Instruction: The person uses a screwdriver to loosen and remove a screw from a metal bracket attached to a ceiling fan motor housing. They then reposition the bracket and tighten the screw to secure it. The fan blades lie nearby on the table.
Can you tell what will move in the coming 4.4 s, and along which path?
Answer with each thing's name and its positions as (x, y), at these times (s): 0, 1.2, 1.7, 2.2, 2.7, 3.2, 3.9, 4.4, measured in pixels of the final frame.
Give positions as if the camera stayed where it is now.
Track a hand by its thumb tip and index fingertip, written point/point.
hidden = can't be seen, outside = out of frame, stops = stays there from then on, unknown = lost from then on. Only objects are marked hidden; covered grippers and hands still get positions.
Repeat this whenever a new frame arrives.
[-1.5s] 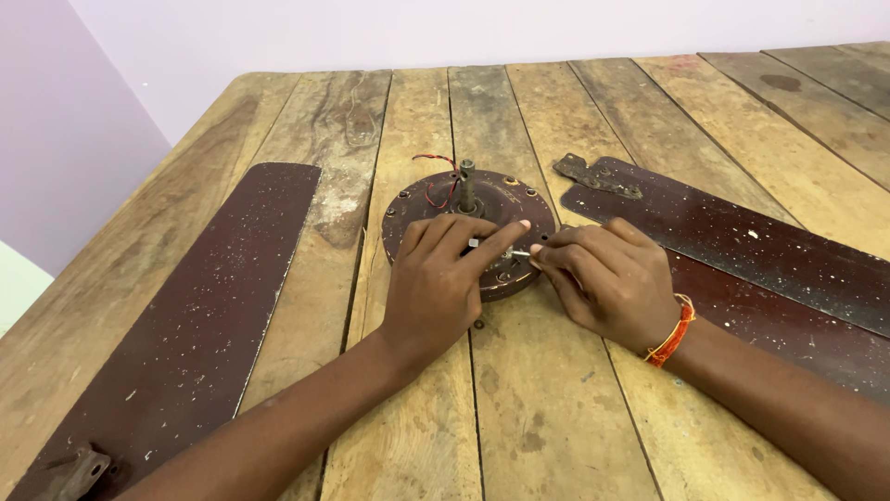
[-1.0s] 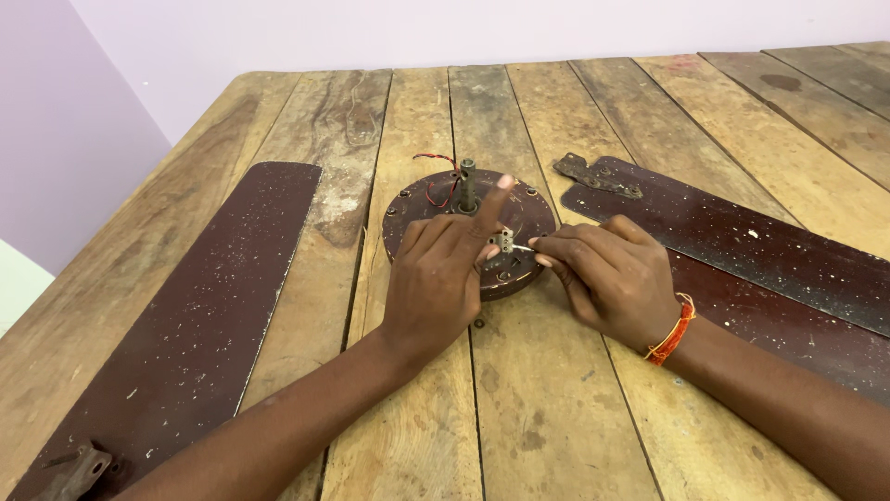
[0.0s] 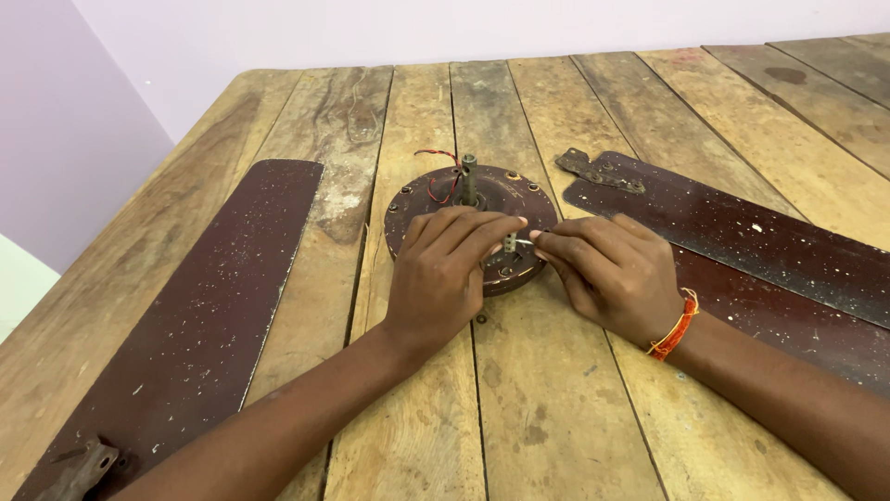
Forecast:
small screwdriver: (528, 242) (529, 242) (529, 243) (528, 245) (527, 242) (525, 245) (555, 254) (538, 234)
grey ring bracket with terminal block: (508, 244) (510, 250) (510, 250) (509, 252) (509, 245) (507, 243) (498, 228) (501, 236)
left hand: (480, 250)/(514, 218) (473, 253)/(521, 225) (474, 250)/(519, 226) (474, 251)/(519, 227) (488, 245)/(515, 223) (486, 244)/(511, 222) (487, 238)/(504, 208) (511, 249)/(502, 218)
right hand: (543, 254)/(538, 240) (555, 247)/(543, 239) (545, 247)/(537, 236) (553, 251)/(542, 240) (545, 252)/(539, 237) (545, 255)/(532, 238) (563, 255)/(547, 230) (550, 242)/(540, 220)

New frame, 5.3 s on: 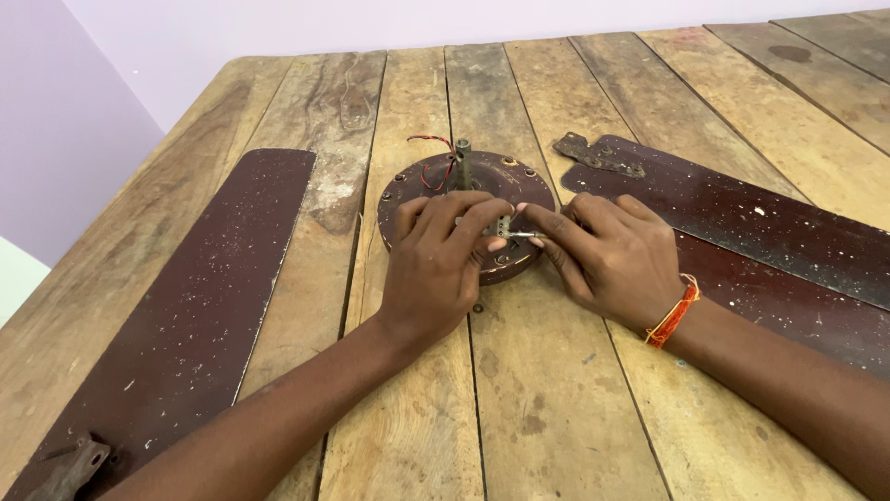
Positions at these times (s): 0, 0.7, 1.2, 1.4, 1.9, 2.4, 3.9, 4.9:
small screwdriver: (527, 235) (527, 240) (528, 242) (527, 242) (526, 247) (524, 251) (527, 254) (528, 262)
grey ring bracket with terminal block: (501, 227) (501, 235) (501, 236) (503, 238) (501, 241) (503, 246) (504, 246) (507, 254)
left hand: (474, 241)/(503, 205) (484, 244)/(507, 217) (490, 245)/(508, 219) (489, 246)/(507, 218) (489, 248)/(507, 226) (491, 247)/(510, 226) (497, 251)/(508, 232) (493, 250)/(509, 241)
right hand: (541, 242)/(530, 208) (543, 244)/(553, 238) (547, 246)/(543, 229) (548, 241)/(539, 226) (552, 249)/(548, 243) (563, 260)/(541, 240) (554, 260)/(553, 259) (562, 268)/(553, 263)

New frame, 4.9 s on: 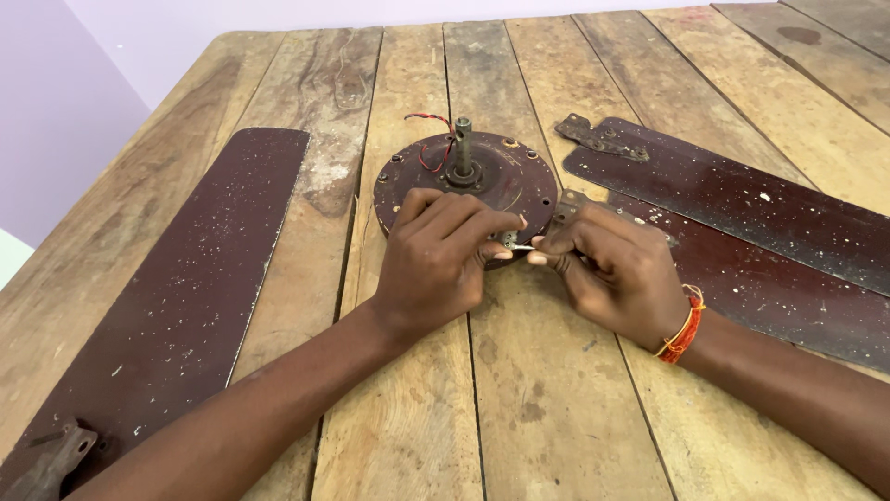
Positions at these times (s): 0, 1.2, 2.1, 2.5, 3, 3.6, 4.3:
small screwdriver: (528, 248) (529, 250) (528, 243) (540, 224) (525, 229) (531, 230) (537, 228)
grey ring bracket with terminal block: (508, 239) (513, 244) (514, 233) (501, 214) (503, 214) (520, 251) (525, 249)
left hand: (494, 235)/(511, 226) (487, 238)/(517, 227) (495, 233)/(518, 216) (470, 217)/(511, 191) (501, 218)/(502, 192) (518, 237)/(518, 208) (500, 229)/(523, 205)
right hand: (563, 253)/(555, 249) (564, 255)/(557, 251) (541, 247)/(536, 240) (547, 233)/(546, 217) (537, 244)/(530, 217) (543, 240)/(538, 218) (542, 236)/(541, 217)

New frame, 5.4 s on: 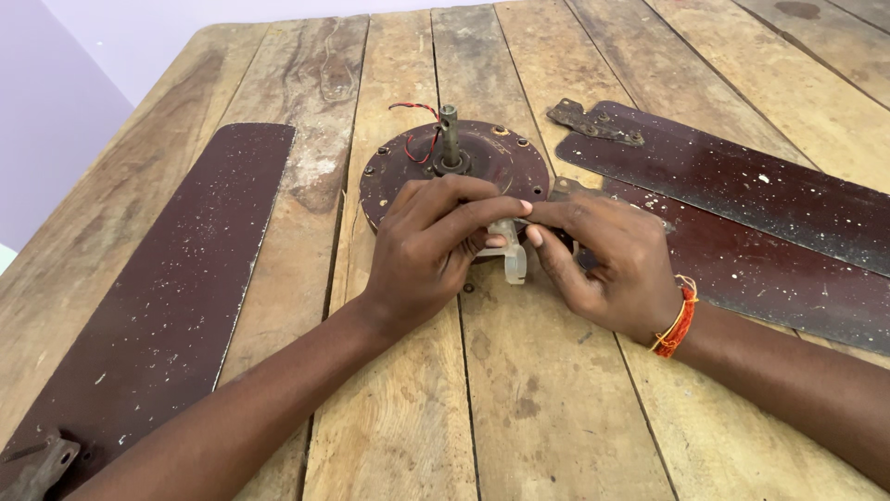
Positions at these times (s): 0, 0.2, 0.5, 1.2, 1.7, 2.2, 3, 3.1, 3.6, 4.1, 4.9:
small screwdriver: (526, 221) (523, 219) (523, 220) (532, 222) (546, 216) (542, 225) (550, 225) (552, 226) (558, 225) (557, 242) (529, 218)
grey ring bracket with terminal block: (510, 248) (510, 251) (505, 252) (505, 244) (504, 246) (503, 249) (517, 243) (520, 244) (526, 242) (513, 235) (496, 215)
left hand: (498, 232)/(517, 206) (505, 234)/(524, 191) (505, 229)/(522, 197) (506, 229)/(496, 208) (513, 238)/(497, 212) (506, 235)/(502, 216) (516, 246)/(519, 207) (521, 253)/(520, 208) (512, 250)/(536, 219) (495, 233)/(516, 215) (500, 218)/(501, 189)

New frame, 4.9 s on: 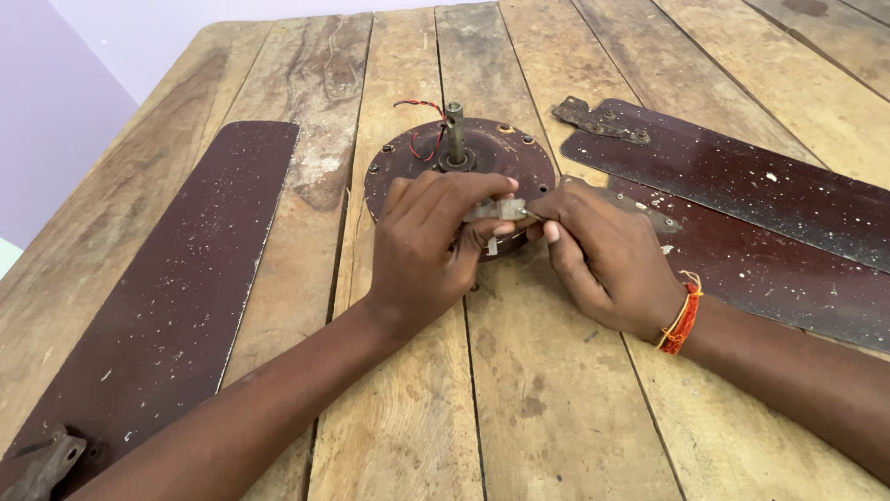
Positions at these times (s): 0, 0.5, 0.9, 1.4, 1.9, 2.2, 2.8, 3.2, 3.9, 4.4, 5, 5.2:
small screwdriver: (534, 216) (531, 209) (527, 206) (532, 196) (530, 202) (529, 202) (516, 207) (518, 205) (515, 205) (516, 206) (514, 201) (513, 199)
grey ring bracket with terminal block: (501, 213) (504, 204) (504, 200) (501, 195) (504, 199) (499, 192) (487, 194) (492, 207) (486, 191) (487, 195) stops
left hand: (504, 216)/(506, 187) (493, 200)/(509, 169) (496, 206)/(509, 170) (492, 195)/(501, 163) (506, 210)/(503, 171) (495, 200)/(500, 164) (466, 189)/(491, 171) (483, 201)/(494, 185) (478, 197)/(493, 170) (488, 212)/(502, 164) (485, 206)/(498, 176) (477, 204)/(500, 178)
right hand: (555, 225)/(537, 218) (547, 223)/(529, 202) (547, 223)/(526, 200) (548, 218)/(533, 192) (553, 226)/(531, 191) (548, 219)/(532, 190) (540, 225)/(525, 197) (537, 226)/(524, 198) (533, 219)/(533, 200) (537, 220)/(535, 204) (539, 218)/(532, 198) (540, 219)/(531, 198)

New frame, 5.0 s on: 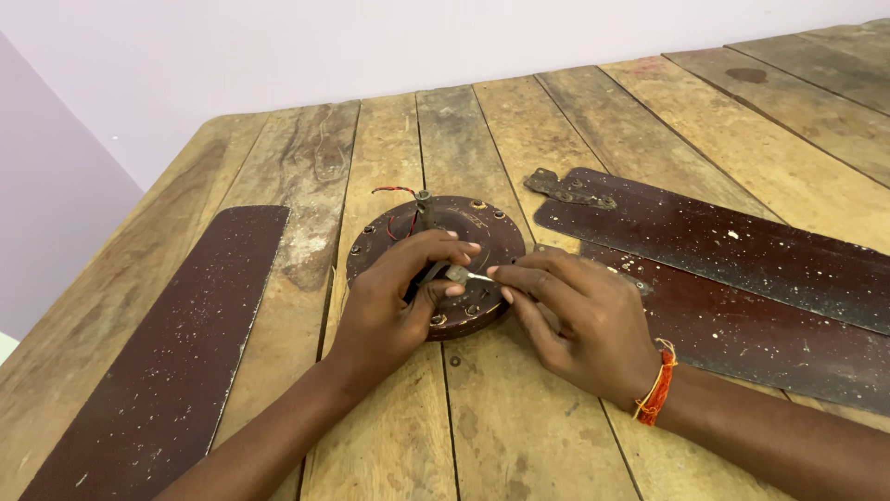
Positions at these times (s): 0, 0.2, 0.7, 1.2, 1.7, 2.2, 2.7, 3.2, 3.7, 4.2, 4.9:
small screwdriver: (484, 278) (483, 276) (483, 277) (481, 279) (480, 280) (483, 289) (488, 290) (489, 294) (487, 293) (487, 293) (493, 297)
grey ring bracket with terminal block: (456, 274) (459, 277) (461, 277) (460, 283) (459, 283) (460, 290) (463, 290) (465, 292) stops
left hand: (457, 284)/(466, 256) (450, 282)/(469, 258) (451, 282)/(470, 257) (447, 284)/(464, 266) (459, 293)/(462, 261) (454, 296)/(467, 260) (454, 294)/(468, 264) (456, 296)/(469, 263) (457, 298)/(470, 266) (460, 300)/(474, 270) (465, 297)/(480, 276)
right hand: (509, 292)/(500, 275) (511, 293)/(500, 275) (512, 293)/(499, 276) (518, 299)/(498, 279) (523, 297)/(501, 278) (519, 301)/(497, 283) (518, 308)/(504, 283) (509, 309)/(508, 291) (511, 304)/(508, 294) (516, 309)/(504, 288) (520, 303)/(518, 281)

